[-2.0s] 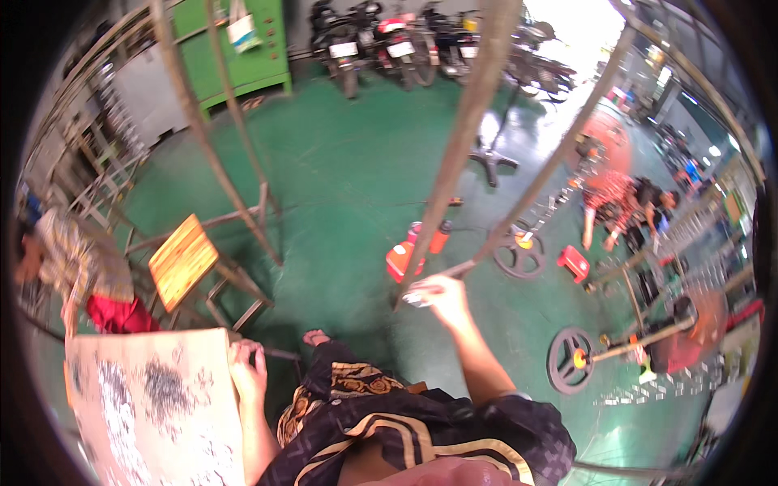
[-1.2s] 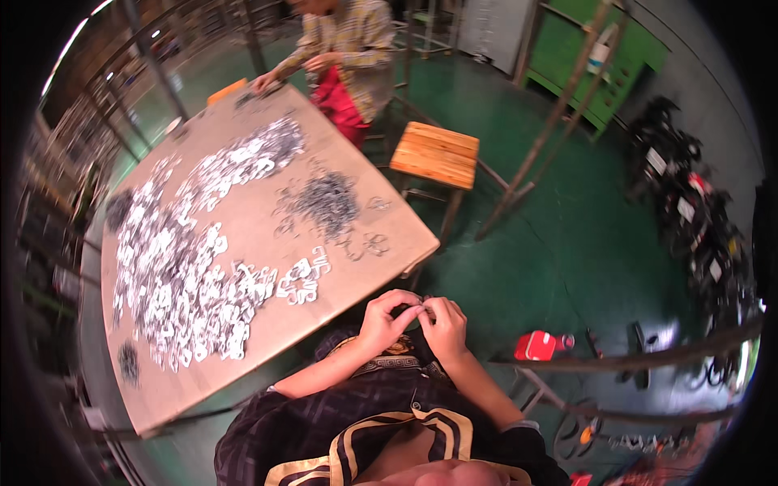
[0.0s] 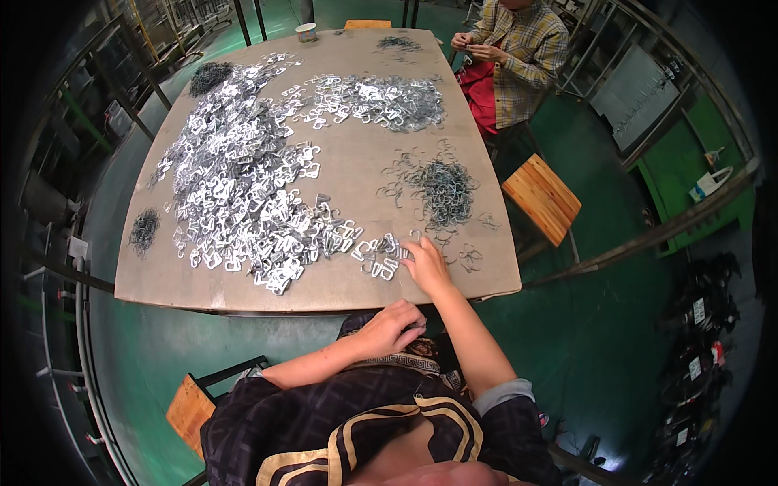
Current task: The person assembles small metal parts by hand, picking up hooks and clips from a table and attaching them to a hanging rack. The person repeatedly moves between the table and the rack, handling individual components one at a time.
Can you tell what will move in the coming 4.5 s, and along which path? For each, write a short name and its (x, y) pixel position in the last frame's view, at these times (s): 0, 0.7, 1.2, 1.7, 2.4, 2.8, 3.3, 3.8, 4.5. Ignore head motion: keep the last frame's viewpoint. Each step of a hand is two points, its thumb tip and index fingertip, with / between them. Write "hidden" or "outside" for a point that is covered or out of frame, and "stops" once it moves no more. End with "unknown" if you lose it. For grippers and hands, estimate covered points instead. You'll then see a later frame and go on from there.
linked bunch of metal hooks and wire clips: (415, 326) (437, 308) (442, 309) (455, 316) (452, 314) (452, 313) (454, 312) (467, 306) (472, 310)
left hand: (419, 333)/(420, 326) (431, 318)/(430, 311) (435, 324)/(432, 318) (443, 266)/(441, 263) (423, 265)/(423, 256) (409, 260)/(407, 254) (381, 226)/(378, 225) (405, 218)/(409, 207) (403, 196)/(404, 192)
right hand: (403, 262)/(403, 247) (442, 308)/(448, 299) (446, 314)/(452, 307) (461, 322)/(467, 312) (458, 322)/(464, 313) (458, 320)/(463, 312) (457, 321)/(465, 311) (461, 312)/(471, 306) (469, 314)/(474, 309)

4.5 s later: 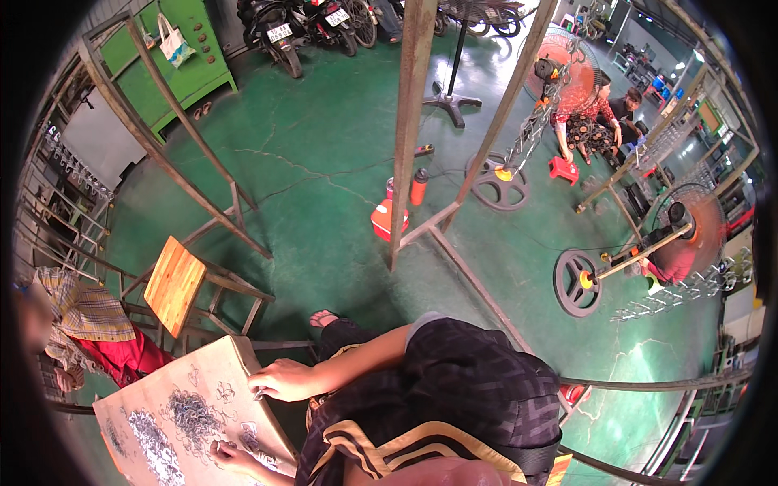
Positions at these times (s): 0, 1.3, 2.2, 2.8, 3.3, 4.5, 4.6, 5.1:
linked bunch of metal hooks and wire clips: (259, 391) (268, 388) (277, 388) (279, 388) (269, 379) (249, 345) (256, 349) (259, 362)
left hand: (217, 443)/(214, 442) (225, 436)/(221, 433) (242, 465)/(238, 463) (230, 435)/(232, 438) (237, 428)/(232, 431) (286, 416)/(280, 413) (272, 425)/(269, 422) (260, 423)/(259, 423)
right hand: (264, 392)/(257, 390) (275, 383)/(266, 382) (280, 381)/(271, 382) (281, 380)/(269, 381) (271, 371)/(261, 372) (259, 340)/(251, 335) (267, 347)/(259, 343) (269, 361)/(260, 356)

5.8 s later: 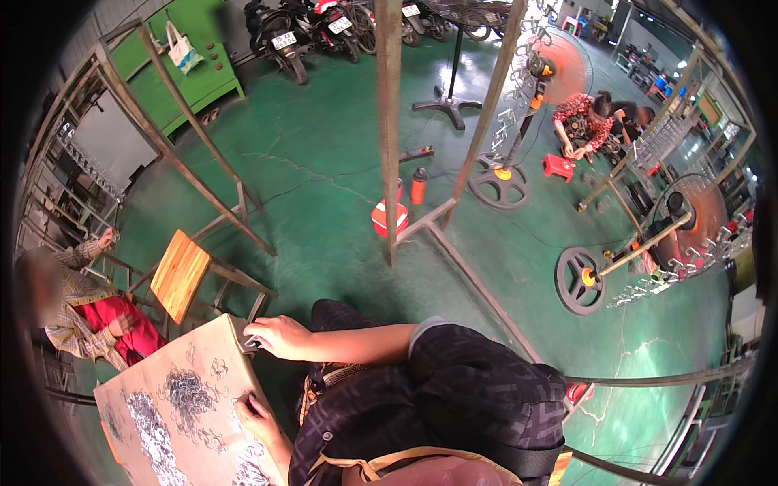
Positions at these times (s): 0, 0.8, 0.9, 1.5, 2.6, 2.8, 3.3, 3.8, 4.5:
linked bunch of metal hooks and wire clips: (250, 344) (261, 343) (260, 345) (265, 358) (258, 369) (256, 376) (262, 384) (270, 379) (287, 400)
left hand: (249, 400)/(247, 399) (259, 398)/(255, 398) (259, 398)/(255, 397) (259, 395)/(255, 396) (254, 393)/(250, 394) (254, 395)/(249, 396) (267, 390)/(262, 391) (273, 390)/(269, 391) (290, 399)/(284, 400)
right hand: (259, 340)/(248, 333) (269, 338)/(253, 332) (268, 339)/(253, 334) (269, 349)/(253, 344) (263, 362)/(245, 358) (261, 367)/(243, 364) (268, 377)/(249, 372) (265, 368)/(251, 366) (259, 403)/(244, 396)

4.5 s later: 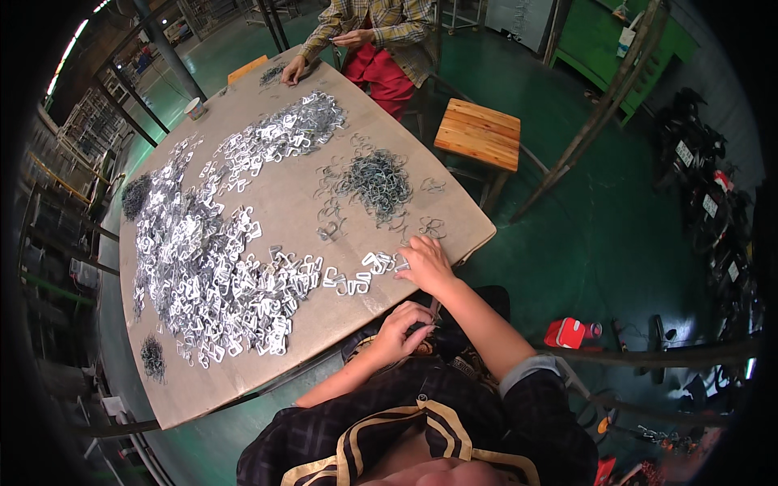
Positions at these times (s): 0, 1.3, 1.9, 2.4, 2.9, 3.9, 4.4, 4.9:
linked bunch of metal hooks and wire clips: (428, 326) (452, 296) (441, 293) (435, 295) (427, 298) (431, 295) stops
left hand: (430, 329)/(428, 323) (437, 307)/(437, 304) (433, 308)/(431, 304) (430, 311)/(428, 307) (423, 312)/(421, 308) (427, 310)/(426, 305) stops
right hand: (397, 275)/(400, 256) (455, 303)/(465, 288) (454, 306)/(454, 297) (444, 307)/(444, 297) (437, 310)/(441, 296) (436, 310)/(445, 294) stops

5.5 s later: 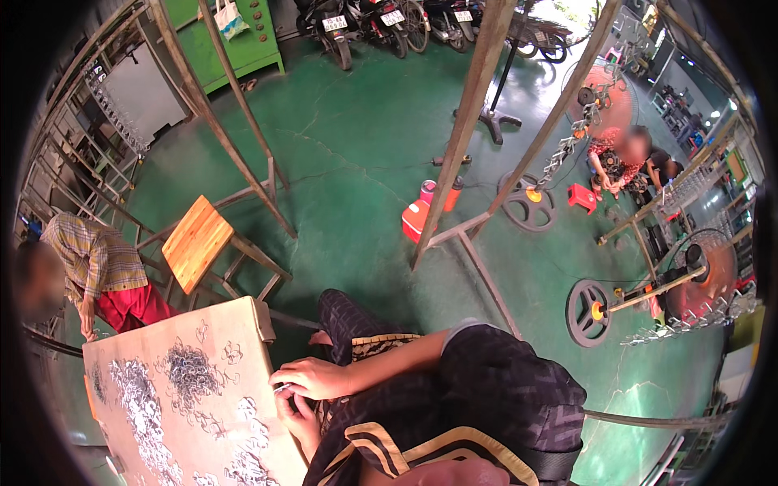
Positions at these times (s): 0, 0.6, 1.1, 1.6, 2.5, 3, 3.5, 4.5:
linked bunch of metal hooks and wire clips: (282, 389) (284, 395) (282, 389) (298, 318) (317, 280) (336, 270) (481, 198) (594, 228)
left hand: (296, 393)/(293, 391) (298, 398)/(295, 397) (298, 394)/(292, 391) (282, 390)/(277, 385) stops
right hand: (288, 391)/(274, 382) (288, 399)/(276, 390) (288, 390)/(274, 381) (306, 318)/(293, 304) (325, 279)/(317, 261) (341, 264)/(333, 243) (486, 198)/(493, 178) (608, 213)/(618, 205)

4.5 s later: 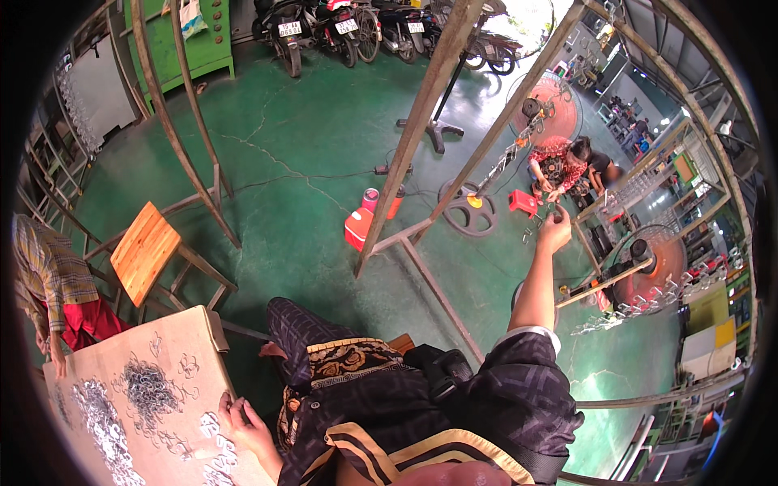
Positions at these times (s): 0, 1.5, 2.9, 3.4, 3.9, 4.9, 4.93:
linked bunch of metal hooks and wire clips: (536, 228) (536, 237) (437, 208) (289, 266) (243, 335) (230, 385) (229, 385)
left hand: (243, 404)/(240, 401) (242, 404)/(240, 401) (242, 405)/(239, 402) (246, 405)/(244, 402) (211, 422)/(207, 419) (177, 408)/(170, 413) (176, 406)/(169, 413)
right hand: (549, 214)/(559, 205) (550, 231)/(557, 221) (443, 209)/(444, 195) (297, 257)/(288, 245) (248, 318)/(234, 316) (237, 385)/(226, 383) (237, 386)/(226, 383)

